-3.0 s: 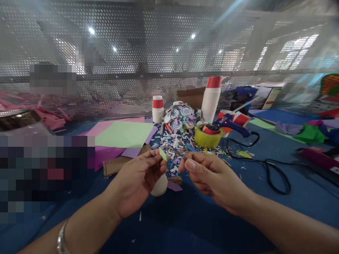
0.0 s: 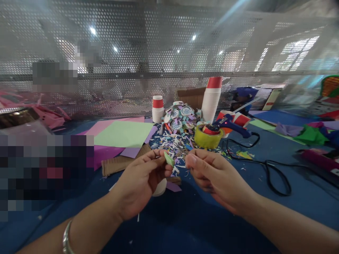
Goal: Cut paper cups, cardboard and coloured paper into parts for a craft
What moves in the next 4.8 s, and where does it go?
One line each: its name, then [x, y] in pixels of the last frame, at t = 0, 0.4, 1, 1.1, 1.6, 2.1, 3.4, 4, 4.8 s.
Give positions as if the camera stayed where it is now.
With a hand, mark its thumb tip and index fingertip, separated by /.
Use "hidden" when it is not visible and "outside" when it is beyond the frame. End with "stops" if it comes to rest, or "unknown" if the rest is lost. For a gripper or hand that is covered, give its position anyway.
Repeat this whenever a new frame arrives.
small light green paper piece: [169, 159] [173, 163] [163, 156] [163, 156] [162, 156] [163, 157] [175, 171] [178, 172] [175, 171]
small metal scissors: [185, 159] [186, 163] [178, 160] [179, 161] [178, 164] [180, 163] [185, 163] [186, 162] [187, 158]
left hand: [166, 158]/[167, 157] [170, 159]/[169, 158] [161, 156]/[163, 152] [161, 156]/[161, 152] [160, 154]/[161, 152] [162, 159]/[162, 154] [179, 167]/[171, 163] [179, 174]/[175, 165] [177, 173]/[175, 165]
right hand: [185, 155]/[193, 169] [175, 174]/[178, 169] [179, 164]/[184, 176] [180, 162]/[183, 179] [181, 164]/[184, 184] [182, 164]/[184, 181] [177, 177]/[187, 177] [179, 173]/[188, 174] [179, 170]/[185, 175]

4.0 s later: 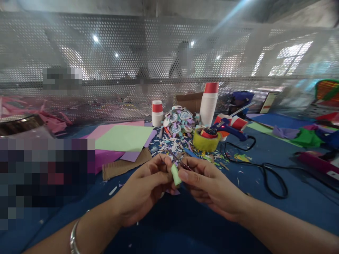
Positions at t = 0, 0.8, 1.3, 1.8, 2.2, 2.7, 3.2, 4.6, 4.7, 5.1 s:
small light green paper piece: [176, 175] [173, 174] [170, 171] [172, 178] [174, 174] [165, 160] [158, 153] [165, 160] stops
small metal scissors: [183, 165] [185, 161] [185, 166] [184, 161] [186, 161] [183, 156] [179, 163] [180, 166] stops
left hand: [177, 177]/[173, 168] [175, 176]/[173, 168] [174, 166]/[169, 161] [171, 169]/[169, 174] [171, 168]/[173, 165] [169, 162]/[166, 163] [155, 157]/[154, 153] [169, 163]/[166, 161] [169, 163]/[166, 161] [169, 164]/[165, 164]
right hand: [176, 176]/[186, 177] [177, 173]/[183, 178] [176, 173]/[183, 177] [178, 166]/[183, 172] [176, 173]/[184, 174] [181, 159]/[184, 173] [183, 160]/[182, 180] [183, 163]/[186, 187] [183, 164]/[187, 187] [183, 165]/[191, 189]

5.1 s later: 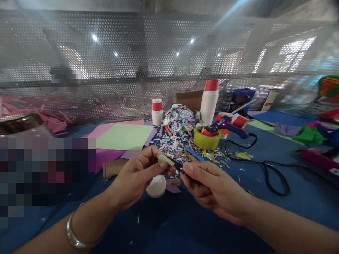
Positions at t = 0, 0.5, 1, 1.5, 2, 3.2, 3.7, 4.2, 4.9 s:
small light green paper piece: [166, 160] [167, 163] [168, 165] [170, 167] [173, 169] [176, 179] [161, 161] [159, 159] [166, 164]
small metal scissors: [180, 166] [179, 167] [180, 168] [179, 168] [179, 168] [185, 166] [179, 159] [178, 163] [177, 168]
left hand: [169, 162]/[165, 161] [170, 164]/[165, 164] [171, 167]/[166, 168] [174, 168]/[169, 169] [177, 169]/[169, 171] [176, 176]/[177, 176] [168, 165]/[165, 158] [166, 161]/[163, 153] [171, 168]/[170, 159]
right hand: [183, 163]/[191, 187] [181, 164]/[192, 188] [181, 165]/[193, 188] [180, 165]/[193, 188] [181, 164]/[194, 187] [176, 175]/[185, 175] [178, 163]/[182, 173] [177, 165]/[180, 179] [177, 168]/[183, 185]

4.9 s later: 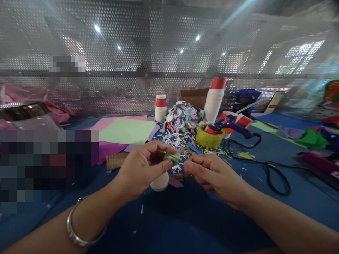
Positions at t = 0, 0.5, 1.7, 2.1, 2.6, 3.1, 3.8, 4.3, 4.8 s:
small light green paper piece: [172, 157] [172, 159] [174, 161] [175, 163] [176, 164] [167, 152] [176, 162] [176, 165] [177, 166]
small metal scissors: [183, 162] [183, 162] [184, 163] [184, 163] [186, 163] [185, 157] [198, 154] [191, 160] [191, 159]
left hand: [177, 162]/[176, 153] [176, 163]/[176, 154] [178, 166]/[177, 157] [179, 166]/[178, 157] [180, 169]/[180, 160] [172, 157]/[171, 147] [181, 167]/[172, 156] [185, 172]/[176, 162] [184, 173]/[177, 161]
right hand: [183, 161]/[188, 178] [183, 162]/[189, 179] [181, 165]/[191, 182] [182, 166]/[194, 183] [182, 167]/[196, 184] [185, 161]/[193, 175] [185, 161]/[189, 163] [181, 165]/[186, 169] [181, 168]/[187, 170]

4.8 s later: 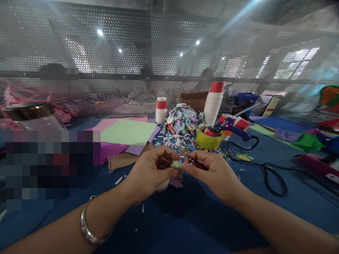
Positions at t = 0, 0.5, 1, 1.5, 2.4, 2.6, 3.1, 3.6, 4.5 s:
small light green paper piece: [177, 165] [179, 173] [177, 159] [176, 156] [178, 158] [177, 158] [168, 153] [179, 161] [181, 162]
small metal scissors: [191, 159] [189, 158] [187, 154] [186, 156] [187, 155] [187, 155] [187, 151] [191, 156] [193, 159]
left hand: [185, 172]/[178, 161] [183, 176]/[179, 165] [176, 163]/[178, 161] [176, 161]/[175, 158] [179, 162]/[177, 158] [180, 162]/[176, 157] [175, 153]/[170, 147] [185, 166]/[182, 160] [189, 167]/[179, 157]
right hand: [181, 168]/[187, 169] [182, 166]/[187, 169] [187, 154]/[190, 166] [187, 154]/[189, 169] [186, 156]/[192, 174] [187, 154]/[194, 173] [188, 151]/[193, 166] [181, 161]/[188, 164] [183, 163]/[192, 172]

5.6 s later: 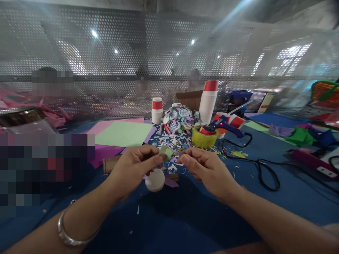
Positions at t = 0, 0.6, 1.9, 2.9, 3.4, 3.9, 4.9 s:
small light green paper piece: [166, 152] [168, 153] [173, 159] [173, 157] [167, 152] [171, 156] [167, 154]
small metal scissors: [181, 152] [182, 153] [184, 155] [189, 155] [180, 153] [182, 153] [182, 149]
left hand: [169, 158]/[165, 166] [174, 157]/[173, 162] [178, 164]/[177, 173] [176, 161]/[176, 168] [173, 155]/[173, 162] [175, 159]/[177, 164] [172, 156]/[169, 165]

